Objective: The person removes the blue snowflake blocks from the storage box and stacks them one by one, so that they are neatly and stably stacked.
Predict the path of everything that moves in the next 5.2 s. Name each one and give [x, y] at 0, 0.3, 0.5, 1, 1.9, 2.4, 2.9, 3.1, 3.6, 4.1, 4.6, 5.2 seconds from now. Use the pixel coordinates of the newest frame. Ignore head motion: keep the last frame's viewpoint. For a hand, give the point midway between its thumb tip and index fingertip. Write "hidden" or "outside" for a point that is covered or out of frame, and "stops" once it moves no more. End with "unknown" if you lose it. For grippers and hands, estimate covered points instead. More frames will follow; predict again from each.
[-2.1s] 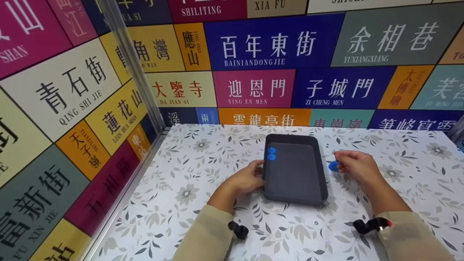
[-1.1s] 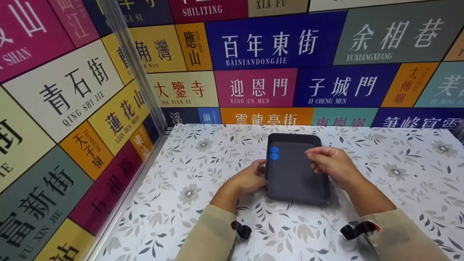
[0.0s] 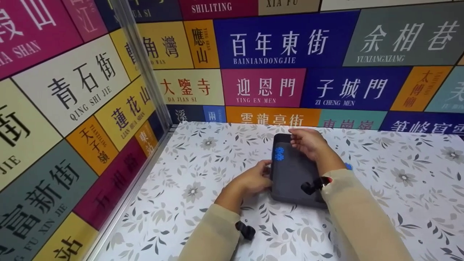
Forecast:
blue snowflake block: [280, 157] [280, 157] [280, 157] [278, 157] [279, 157] [279, 154] [284, 135] [293, 140] [335, 148] [349, 160] [347, 166] [345, 167]
right hand: [292, 128] [290, 137] [286, 144] [285, 151] [285, 154] [286, 145] [291, 128] [299, 133] [341, 141] [354, 153] [352, 160] [352, 160]

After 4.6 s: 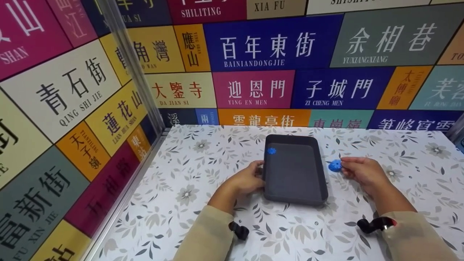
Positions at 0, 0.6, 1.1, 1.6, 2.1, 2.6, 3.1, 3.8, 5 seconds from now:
right hand: [342, 158] [342, 158] [331, 149] [308, 146] [290, 128] [288, 129] [282, 139] [276, 147] [280, 141]

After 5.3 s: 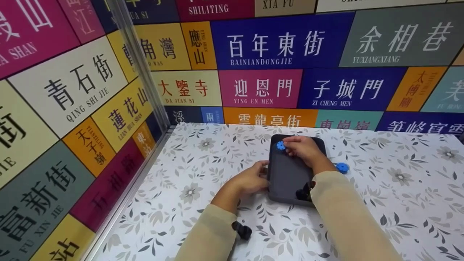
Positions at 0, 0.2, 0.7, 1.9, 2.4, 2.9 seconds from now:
blue snowflake block: [281, 146] [281, 144] [296, 130] [345, 162] [344, 167] [342, 167]
right hand: [287, 139] [288, 137] [302, 123] [353, 157] [352, 161] [352, 161]

